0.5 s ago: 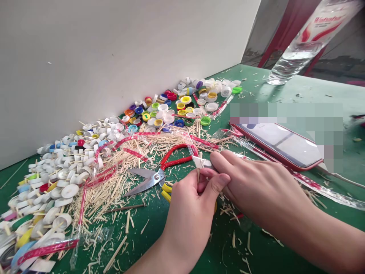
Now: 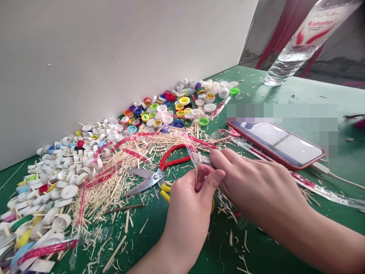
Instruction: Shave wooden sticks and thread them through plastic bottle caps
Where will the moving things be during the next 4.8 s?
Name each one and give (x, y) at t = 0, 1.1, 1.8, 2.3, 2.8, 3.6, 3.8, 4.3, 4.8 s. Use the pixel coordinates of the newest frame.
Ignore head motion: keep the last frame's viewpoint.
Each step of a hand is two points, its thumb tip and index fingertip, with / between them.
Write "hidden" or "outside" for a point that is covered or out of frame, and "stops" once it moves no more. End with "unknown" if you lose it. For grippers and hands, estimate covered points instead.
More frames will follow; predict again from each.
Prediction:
utility knife: (208, 161) (204, 168) (205, 166) (207, 163) (210, 161) (222, 146) (221, 144) (204, 167) (205, 165)
left hand: (226, 168)/(220, 183) (221, 171)/(213, 190) (224, 174)/(218, 186) (221, 168)/(220, 182) (223, 166)/(223, 180) (223, 168)/(208, 196) (218, 167)/(206, 195) (214, 166)/(212, 186) (217, 169)/(215, 181)
right hand: (214, 164)/(221, 168) (207, 171)/(212, 172) (212, 167)/(207, 161) (218, 169)/(219, 168) (222, 168)/(223, 169) (220, 148)/(231, 153) (213, 149)/(227, 155) (201, 172)/(212, 171) (201, 170)/(211, 168)

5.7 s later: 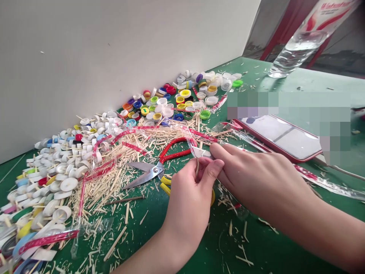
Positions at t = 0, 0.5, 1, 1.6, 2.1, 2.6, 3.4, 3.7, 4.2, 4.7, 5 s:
left hand: (222, 157)/(221, 171) (224, 155)/(223, 171) (224, 155)/(215, 179) (207, 156)/(213, 174) (199, 161)/(207, 173) (203, 159)/(210, 168) (219, 164)/(214, 177) (221, 159)/(216, 175) (222, 155)/(221, 170) (219, 155)/(222, 168) (222, 153)/(220, 168)
right hand: (220, 161)/(221, 163) (218, 159)/(222, 156) (218, 158)/(224, 159) (206, 154)/(217, 156) (198, 163)/(212, 165) (199, 161)/(214, 164) (204, 162)/(212, 160) (205, 161)/(215, 161) (207, 161)/(219, 161) (218, 159)/(222, 159) (217, 156)/(224, 157)

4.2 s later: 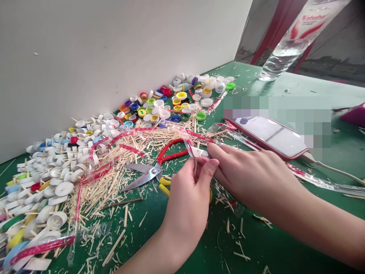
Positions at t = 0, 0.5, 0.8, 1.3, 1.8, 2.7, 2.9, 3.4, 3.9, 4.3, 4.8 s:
thin wooden stick: (196, 169) (196, 170) (195, 169) (196, 168) (197, 162) (192, 161) (190, 162) (191, 165) (194, 166) (194, 171) (195, 169)
utility knife: (206, 155) (208, 152) (208, 150) (209, 148) (216, 140) (206, 155) (205, 156) stops
left hand: (218, 155)/(217, 169) (215, 154)/(218, 167) (217, 152)/(216, 167) (216, 154)/(210, 179) (212, 154)/(205, 182) (197, 155)/(203, 175) (200, 156)/(203, 173) (197, 161)/(201, 169) (199, 160)/(203, 177) (214, 163)/(211, 171) (214, 160)/(211, 166)
right hand: (204, 161)/(215, 160) (214, 158)/(218, 159) (213, 156)/(220, 157) (212, 154)/(222, 156) (210, 143)/(224, 151) (199, 157)/(211, 160) (198, 159)/(210, 161) (198, 162)/(209, 164) (198, 164)/(209, 165) (201, 163)/(206, 160) (205, 164)/(215, 164)

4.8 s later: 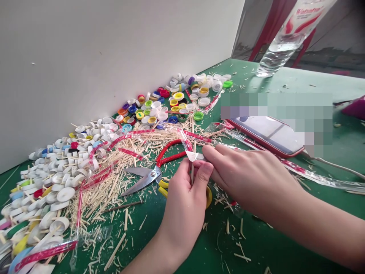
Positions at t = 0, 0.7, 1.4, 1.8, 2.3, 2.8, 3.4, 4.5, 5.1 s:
thin wooden stick: (192, 170) (193, 171) (192, 172) (191, 171) (192, 166) (188, 161) (191, 162) (191, 170) (192, 170)
utility knife: (201, 158) (203, 156) (205, 153) (205, 151) (220, 130) (204, 152) (202, 155) (202, 155) (204, 152)
left hand: (211, 161)/(209, 167) (212, 157)/(212, 172) (213, 155)/(211, 169) (211, 153)/(210, 171) (212, 157)/(198, 184) (195, 157)/(206, 171) (198, 159)/(200, 173) (209, 157)/(212, 169) (209, 156)/(212, 168)
right hand: (204, 165)/(214, 164) (217, 164)/(219, 164) (214, 159)/(217, 157) (206, 156)/(216, 155) (213, 134)/(225, 139) (198, 155)/(206, 153) (195, 159)/(206, 160) (201, 159)/(213, 161) (201, 159)/(215, 160)

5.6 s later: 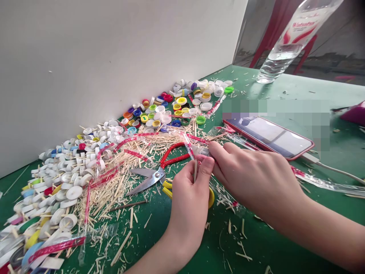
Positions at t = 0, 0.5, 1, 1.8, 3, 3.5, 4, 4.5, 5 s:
thin wooden stick: (196, 170) (197, 164) (194, 163) (193, 173) (194, 167) (193, 169) (195, 176) (194, 173) (195, 173)
utility knife: (208, 152) (219, 137) (204, 158) (203, 159) (225, 131) (209, 155) (204, 166) (203, 160) (204, 157)
left hand: (210, 154)/(212, 172) (210, 158)/(204, 184) (199, 161)/(203, 173) (207, 162)/(211, 174) (210, 158)/(199, 186) (205, 158)/(200, 187) (228, 170)/(216, 189) (220, 163)/(217, 176) (217, 156)/(219, 173)
right hand: (208, 157)/(219, 159) (212, 140)/(228, 148) (197, 162)/(211, 162) (201, 163)/(210, 160) (218, 137)/(232, 143) (204, 159)/(215, 163) (201, 171)/(214, 173) (202, 164)/(209, 159) (209, 161)/(218, 162)

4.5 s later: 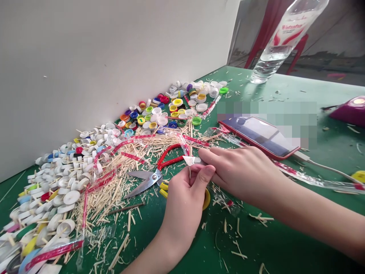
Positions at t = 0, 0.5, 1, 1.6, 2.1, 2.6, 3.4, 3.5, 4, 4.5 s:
thin wooden stick: (190, 174) (191, 174) (190, 174) (190, 172) (190, 173) (192, 174) (193, 163) (188, 163) (189, 166) (192, 173)
utility knife: (199, 161) (200, 158) (201, 156) (201, 152) (202, 152) (203, 155) (208, 147) (202, 154) (201, 157) (201, 159)
left hand: (214, 164)/(212, 176) (211, 157)/(214, 174) (210, 158)/(209, 179) (207, 156)/(206, 183) (209, 158)/(202, 183) (213, 165)/(208, 183) (199, 156)/(202, 181) (196, 158)/(205, 174) (196, 162)/(203, 173) (198, 168)/(204, 180)
right hand: (198, 165)/(205, 160) (205, 162)/(213, 162) (200, 160)/(213, 159) (198, 158)/(210, 153) (200, 158)/(214, 155) (196, 159)/(209, 157) (200, 150)/(216, 152) (195, 158)/(209, 159) (194, 160)/(208, 162) (194, 164)/(209, 165)

